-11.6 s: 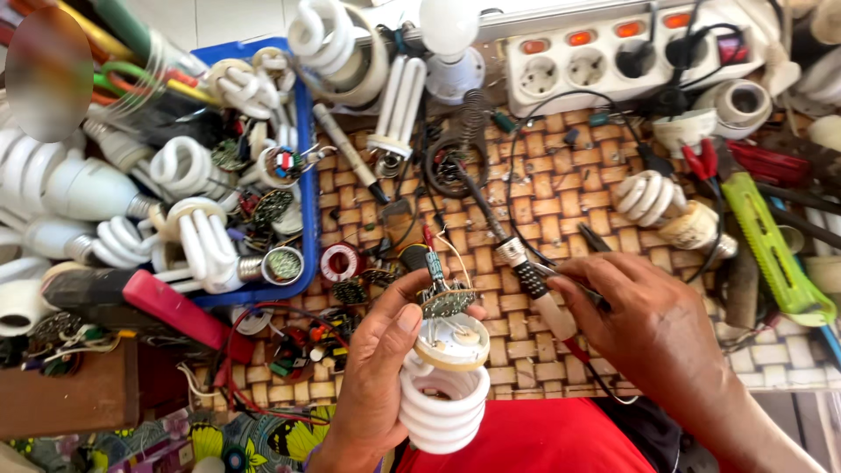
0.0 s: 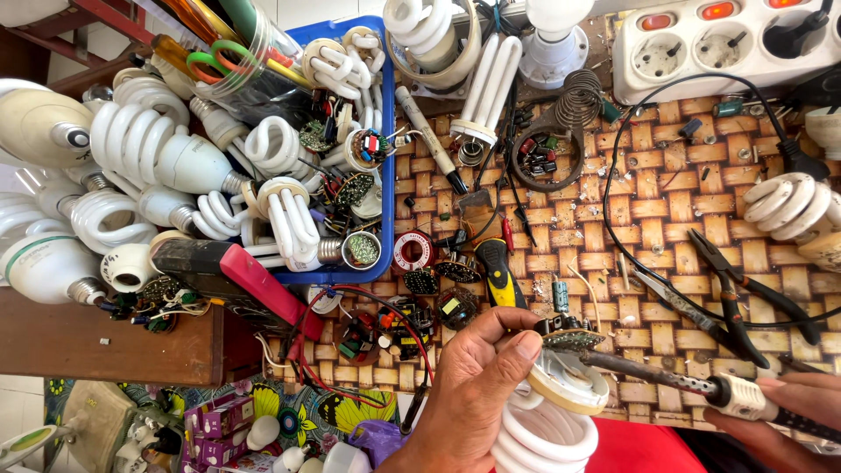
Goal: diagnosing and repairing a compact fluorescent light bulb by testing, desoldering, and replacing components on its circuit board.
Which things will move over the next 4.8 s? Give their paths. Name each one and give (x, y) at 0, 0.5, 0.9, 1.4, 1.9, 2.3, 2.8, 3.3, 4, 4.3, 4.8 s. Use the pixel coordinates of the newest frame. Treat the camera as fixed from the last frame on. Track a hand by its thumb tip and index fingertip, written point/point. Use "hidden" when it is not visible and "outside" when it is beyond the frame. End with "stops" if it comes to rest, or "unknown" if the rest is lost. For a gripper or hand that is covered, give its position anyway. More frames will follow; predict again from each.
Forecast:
spiral CFL bulb with exposed circuit board: (555, 401) (554, 399) (551, 397) (542, 394) (537, 362) (587, 345) (659, 348) (637, 360) (615, 360) (629, 374) (637, 383)
soldering iron with white handle: hidden hidden (726, 392) (721, 284) (616, 247) (610, 260) stops
black test cord with red alligator clips and plug: hidden hidden hidden outside outside outside outside (779, 321) (762, 326) (757, 317) (768, 326)
left hand: (532, 340)/(537, 327) (533, 333)/(538, 317) (505, 317)/(537, 324) (529, 369)/(536, 315) (552, 354)/(514, 290) (621, 355)/(572, 272) (713, 382)/(651, 277) (670, 395)/(635, 314) (665, 405)/(615, 308) (675, 408)/(640, 328) (685, 411)/(650, 337)

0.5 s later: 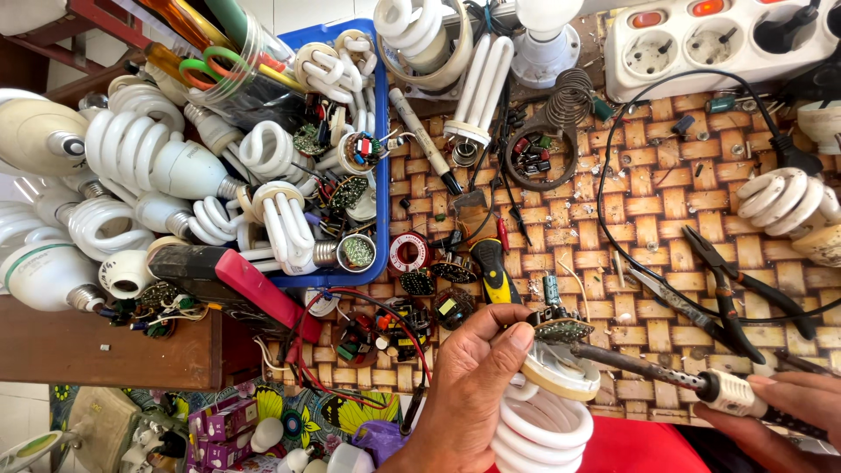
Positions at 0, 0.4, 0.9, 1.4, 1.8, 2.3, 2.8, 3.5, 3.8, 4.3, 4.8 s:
spiral CFL bulb with exposed circuit board: (548, 398) (546, 396) (536, 393) (531, 362) (580, 344) (649, 346) (628, 358) (607, 359) (621, 372) (628, 381) (629, 379)
soldering iron with white handle: hidden (723, 389) (715, 281) (610, 245) (604, 259) stops
black test cord with red alligator clips and plug: hidden hidden outside outside outside outside (770, 317) (753, 323) (748, 314) (759, 323) (761, 323)
left hand: (526, 332)/(532, 316) (499, 317)/(532, 324) (521, 369)/(529, 315) (545, 354)/(507, 290) (613, 354)/(564, 272) (703, 380)/(641, 275) (661, 393)/(625, 313) (657, 403)/(607, 306) (667, 406)/(631, 327) (677, 409)/(641, 336) (676, 408)/(641, 336)

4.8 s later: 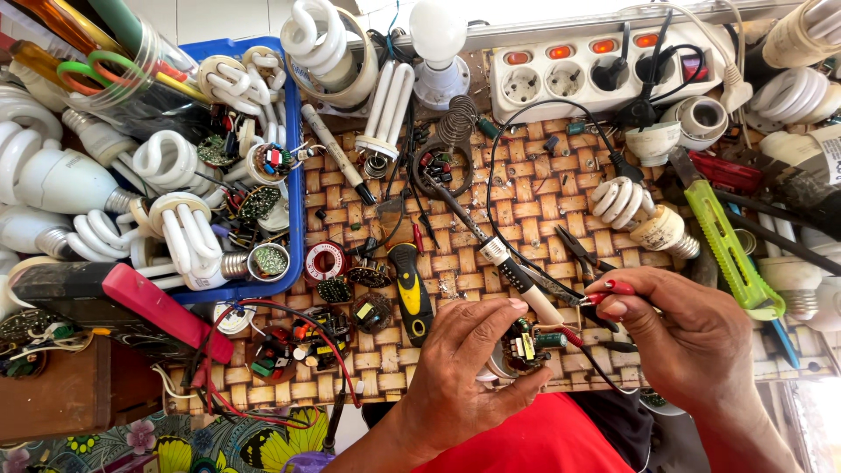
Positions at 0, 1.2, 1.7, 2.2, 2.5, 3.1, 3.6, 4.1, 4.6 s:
spiral CFL bulb with exposed circuit board: (515, 347) (505, 351) (483, 380) (395, 412) (376, 433) (367, 462) (429, 429) (447, 425) (458, 412)
black test cord with red alligator clips and plug: (608, 293) (609, 294) (608, 318) (597, 347) (584, 344) (622, 339) (589, 382) (545, 350) (560, 343)
left hand: (552, 367)/(521, 309) (541, 378)/(513, 309) (520, 407)/(488, 335) (435, 425)/(385, 350) (418, 446)/(372, 388) outside/(371, 408) (469, 452)/(436, 387) (487, 438)/(456, 390) (496, 425)/(468, 370)
right hand: (609, 295)/(596, 292) (609, 299)/(603, 283) (605, 321)/(599, 309) (590, 348)/(591, 342) (571, 349)/(574, 336) (612, 339)/(610, 332) (579, 374)/(580, 372) (535, 353)/(524, 348) (555, 329)/(544, 326)

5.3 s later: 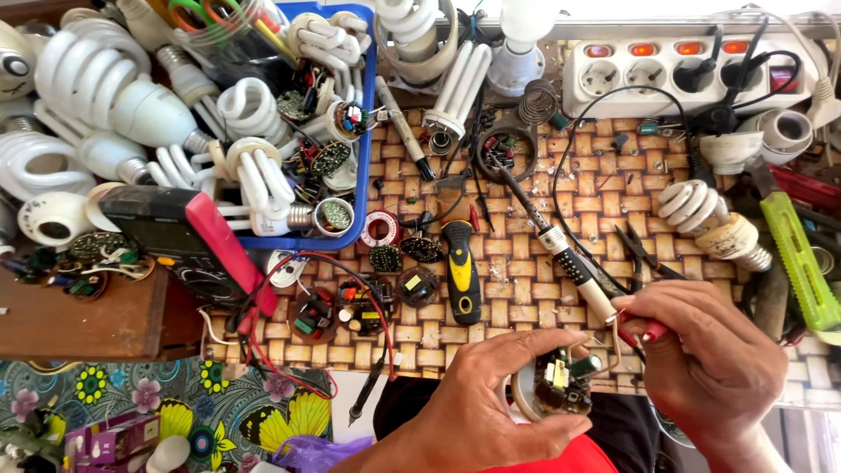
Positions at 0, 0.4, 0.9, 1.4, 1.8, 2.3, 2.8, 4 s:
spiral CFL bulb with exposed circuit board: (549, 384) (559, 383) (557, 383) (557, 388) (545, 377) (535, 372) (534, 372) (540, 376)
black test cord with red alligator clips and plug: (641, 328) (642, 331) (636, 335) (627, 325) (610, 303) (624, 325) (622, 312) (625, 325)
left hand: (584, 422)/(586, 343) (586, 416)/(597, 345) (586, 415)/(598, 345) (590, 423)/(597, 347) (582, 408)/(589, 343) (567, 400)/(563, 337) (563, 403)/(565, 335) (566, 408)/(568, 335)
right hand: (662, 303)/(625, 306) (639, 306)/(624, 312) (641, 316)/(622, 313) (635, 327)/(610, 308) (614, 317)/(610, 277) (646, 312)/(646, 307) (621, 326)/(629, 305) (633, 323)/(618, 325)

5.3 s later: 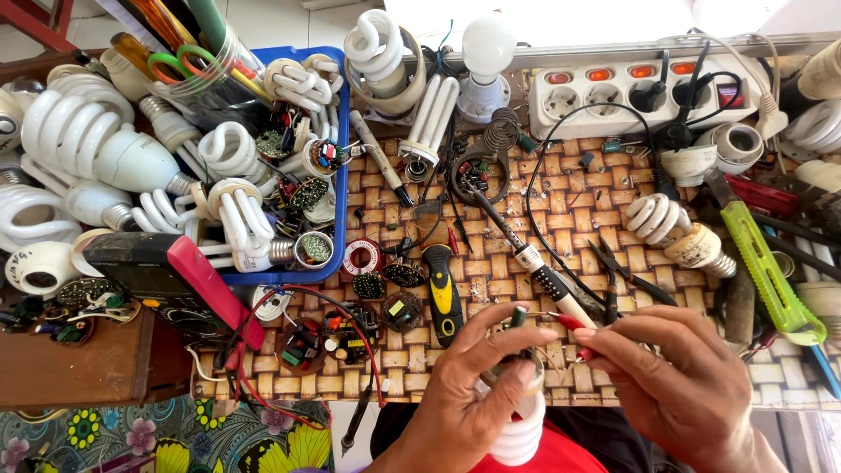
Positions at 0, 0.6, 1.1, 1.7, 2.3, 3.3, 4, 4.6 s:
spiral CFL bulb with exposed circuit board: (514, 401) (505, 397) (499, 396) (502, 395) (522, 361) (519, 311) (511, 313) (506, 293)
black test cord with red alligator clips and plug: (578, 336) (548, 332) (542, 341) (550, 340) (609, 334) (594, 274) (610, 296) (607, 294)
left hand: (527, 368)/(549, 338) (529, 364)/(535, 357) (527, 374)/(532, 356) (535, 382)/(537, 361) (573, 393)/(549, 318) (548, 322)/(530, 268) (546, 354)/(506, 269) (541, 333)/(490, 257)
right hand: (596, 351)/(583, 332) (561, 350)/(549, 332) (560, 355)/(548, 341) (571, 374)/(580, 342) (505, 406)/(515, 323) (650, 182)/(687, 194) (651, 144)/(657, 111) (619, 62)/(627, 64)

